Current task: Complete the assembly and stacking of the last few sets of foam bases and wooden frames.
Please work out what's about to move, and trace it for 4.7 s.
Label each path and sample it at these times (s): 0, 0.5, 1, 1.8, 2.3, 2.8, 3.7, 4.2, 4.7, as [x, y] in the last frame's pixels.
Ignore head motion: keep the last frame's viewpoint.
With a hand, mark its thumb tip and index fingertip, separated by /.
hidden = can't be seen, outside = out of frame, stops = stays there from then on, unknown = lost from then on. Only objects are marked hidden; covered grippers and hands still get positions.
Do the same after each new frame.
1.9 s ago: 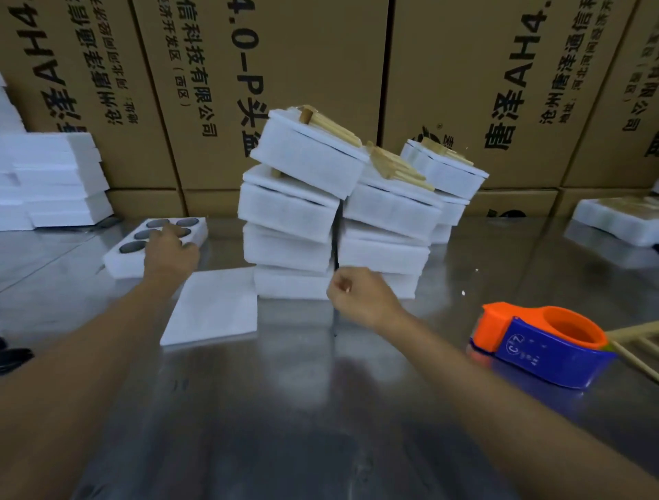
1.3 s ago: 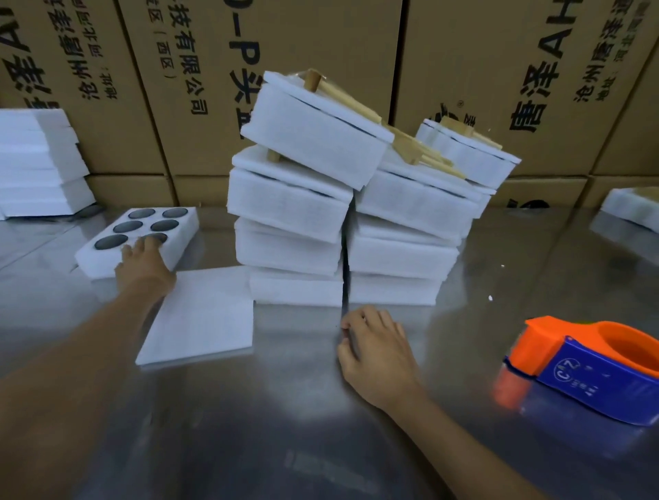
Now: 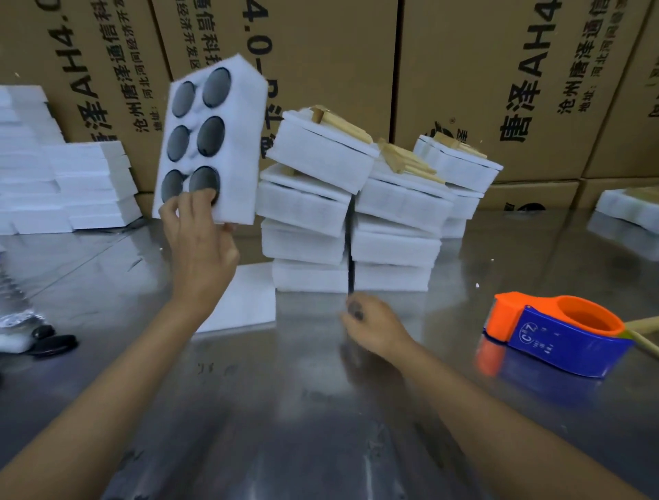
white foam base holding six glass cups: [209, 142] [309, 160] [404, 349] [399, 364] [432, 420] [403, 421] [420, 445] stops
flat white foam sheet: [245, 297] [245, 297] [245, 297] [243, 297] [398, 337] [399, 350] [418, 365] stops
orange and blue tape dispenser: [557, 332] [557, 332] [557, 332] [557, 332] [557, 332] [557, 332] [543, 326] [537, 267] [479, 269]
left hand: [219, 228]/[214, 200] [322, 278]/[333, 246] [405, 347]/[404, 360] [265, 312]/[253, 315] [449, 370]/[428, 348] [363, 312]/[343, 286] [366, 330]/[372, 318] [418, 269]/[415, 243] [416, 269]/[431, 266]
right hand: [342, 311]/[345, 304] [329, 168]/[363, 135] [427, 338]/[417, 302] [430, 347]/[415, 332] [444, 322]/[434, 335] [430, 322]/[419, 318] [559, 300]/[571, 334] [578, 213]/[565, 259] [511, 207]/[508, 254]

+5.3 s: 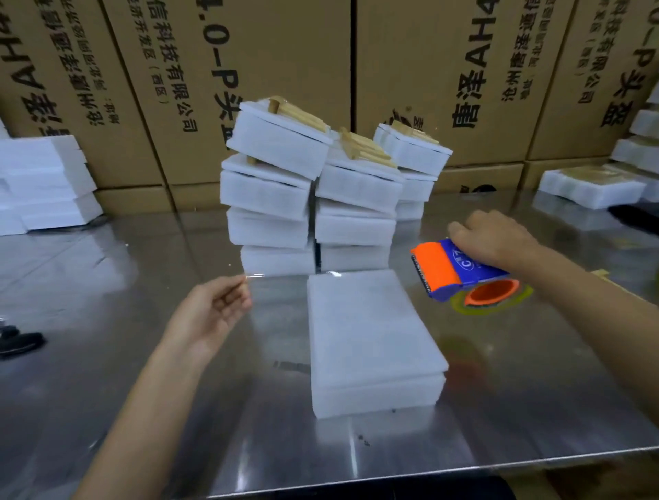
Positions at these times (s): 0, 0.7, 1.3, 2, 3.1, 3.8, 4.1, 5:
orange and blue tape dispenser: [468, 271] [467, 270] [463, 284] [472, 284] [460, 285] [492, 289] [491, 303] [492, 302]
three-pronged wooden frame: [600, 274] [600, 274] [600, 274] [564, 224] [359, 305] stops
strip of clear tape: [329, 275] [341, 277] [365, 235] [367, 234] [385, 243] [343, 289] [362, 316] [413, 311]
left hand: [241, 280]/[248, 280] [255, 270]/[261, 268] [321, 225]/[327, 207] [321, 224]/[328, 215] [348, 204]/[351, 208] [269, 293]/[269, 297] [288, 320]/[289, 330] [407, 284]/[408, 282]
right hand: [451, 221]/[465, 241] [480, 221]/[488, 257] [485, 256]/[497, 260] [559, 256]/[563, 240] [482, 259]/[482, 280] [474, 242]/[487, 262] [470, 254]/[486, 273] [464, 252]/[482, 276]

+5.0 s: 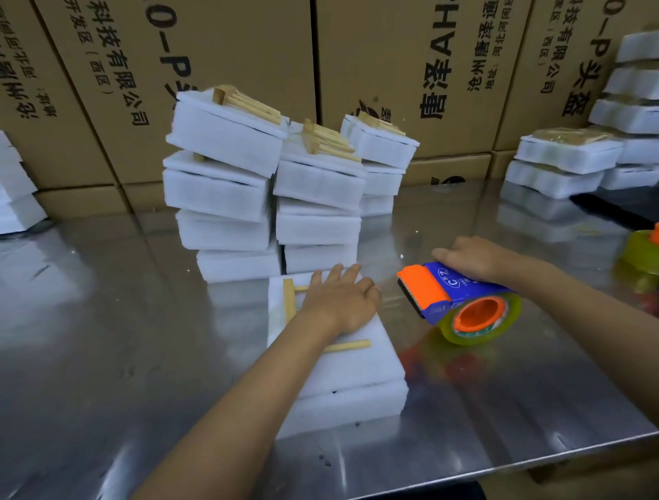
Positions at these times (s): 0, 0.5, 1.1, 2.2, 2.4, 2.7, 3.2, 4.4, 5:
white foam base holding six glass cups: [345, 408] [345, 408] [345, 408] [345, 408] [345, 408] [345, 408] [345, 408] [282, 353] [286, 333]
flat white foam sheet: [345, 345] [345, 345] [345, 345] [345, 345] [345, 345] [345, 345] [345, 345] [271, 295] [273, 276]
orange and blue tape dispenser: [458, 300] [503, 304] [478, 309] [431, 295] [433, 294] [452, 297] stops
three-pronged wooden frame: [309, 322] [309, 322] [309, 322] [309, 322] [309, 322] [309, 322] [309, 322] [267, 282] [267, 266]
strip of clear tape: [379, 312] [406, 308] [414, 308] [414, 323] [420, 311] [400, 316] [337, 322] [304, 281] [306, 277]
left hand: [372, 285]/[374, 282] [371, 296]/[372, 301] [404, 297]/[396, 314] [410, 284]/[414, 286] [399, 274]/[414, 276] [403, 279]/[412, 283] [274, 270]/[282, 256] [256, 270]/[270, 271] [260, 263]/[259, 259]
right hand: [430, 249]/[448, 273] [474, 251]/[493, 269] [453, 254]/[476, 277] [446, 269]/[461, 302] [445, 269]/[456, 272] [397, 325]/[403, 296] [362, 345]/[376, 326] [323, 275]/[307, 285] [322, 272]/[316, 271]

